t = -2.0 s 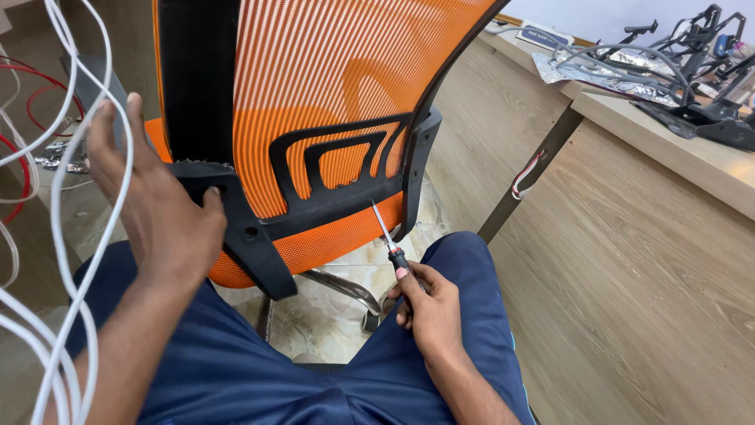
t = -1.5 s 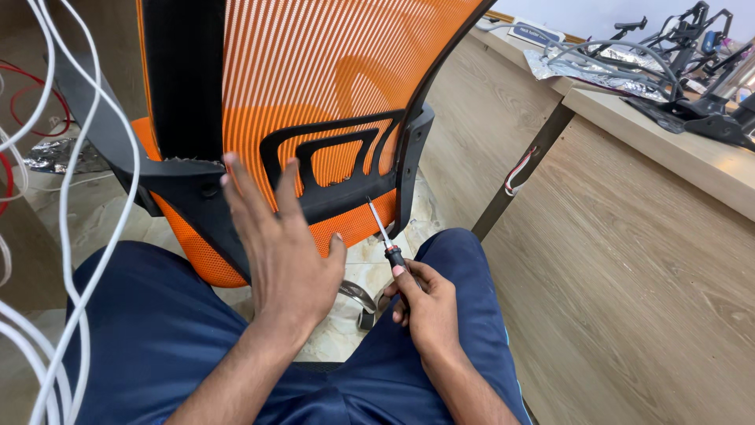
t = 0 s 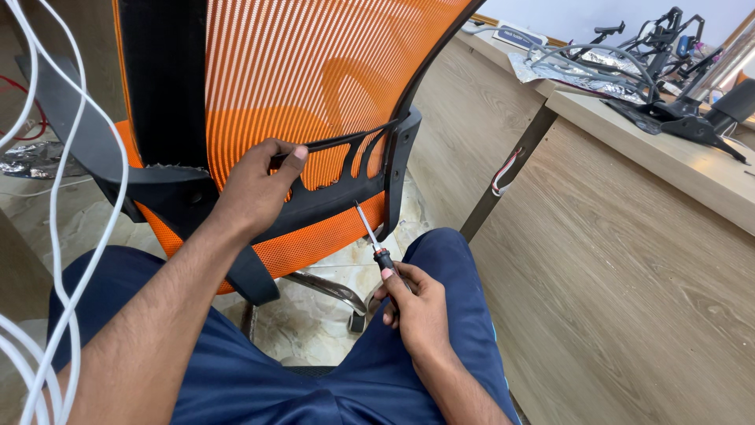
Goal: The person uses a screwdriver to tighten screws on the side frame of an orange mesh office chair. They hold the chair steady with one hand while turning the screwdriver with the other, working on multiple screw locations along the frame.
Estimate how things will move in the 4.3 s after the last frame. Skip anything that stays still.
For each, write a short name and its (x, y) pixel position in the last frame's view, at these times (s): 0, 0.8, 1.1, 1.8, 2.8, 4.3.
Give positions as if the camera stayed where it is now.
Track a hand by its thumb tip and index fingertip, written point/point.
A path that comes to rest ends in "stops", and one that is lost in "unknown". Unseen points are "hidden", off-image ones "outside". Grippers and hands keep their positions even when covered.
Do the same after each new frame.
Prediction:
red and black screwdriver: (382, 255) (389, 253) (390, 252) (405, 239) (413, 202) (416, 195)
orange mesh office chair: (283, 130) (286, 125) (283, 124) (266, 119) (260, 119) (258, 133)
left hand: (306, 146)/(297, 153) (286, 154)/(306, 145) (277, 150)/(296, 149) (205, 139)/(227, 132) (283, 172)/(273, 131) (288, 204)/(283, 162)
right hand: (387, 270)/(382, 268) (394, 268)/(388, 265) (396, 268)/(388, 265) (415, 254)/(400, 252) (420, 213)/(409, 209) (427, 205)/(418, 211)

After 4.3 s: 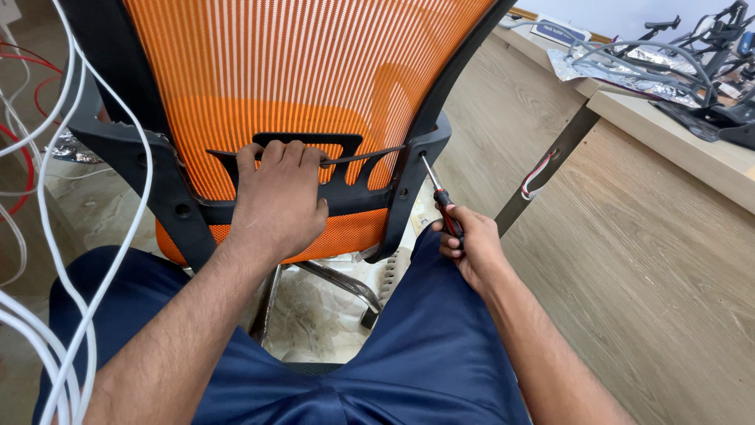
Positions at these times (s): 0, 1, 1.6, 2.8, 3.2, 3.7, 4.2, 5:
red and black screwdriver: (441, 197) (445, 196) (443, 206) (425, 240) (424, 239) (425, 240) (425, 240) (420, 244)
right hand: (453, 208)/(442, 213) (461, 203)/(442, 207) (458, 214)/(440, 219) (437, 252)/(428, 258) (435, 252)/(426, 257) (436, 253)/(426, 259) (436, 253)/(427, 258) (425, 258)/(419, 249)

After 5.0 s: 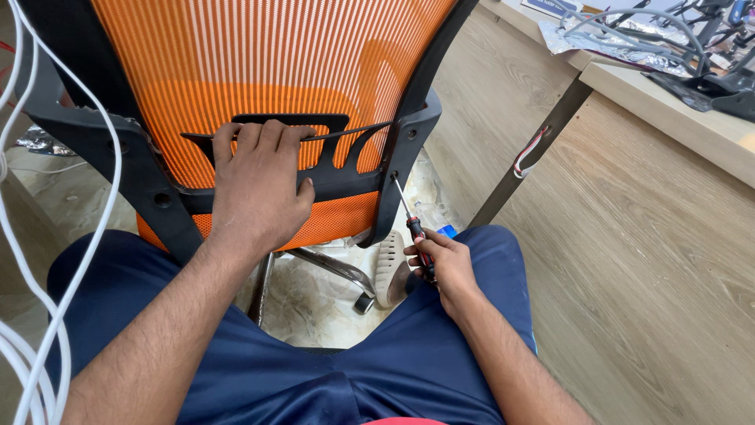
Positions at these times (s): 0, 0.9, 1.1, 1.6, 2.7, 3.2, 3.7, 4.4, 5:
right hand: (419, 239)/(413, 230) (424, 235)/(413, 240) (426, 237)/(413, 241) (420, 237)/(419, 230) (430, 234)/(416, 245) (429, 234)/(416, 243) (431, 229)/(414, 244) (432, 234)/(419, 241) (436, 230)/(411, 243)

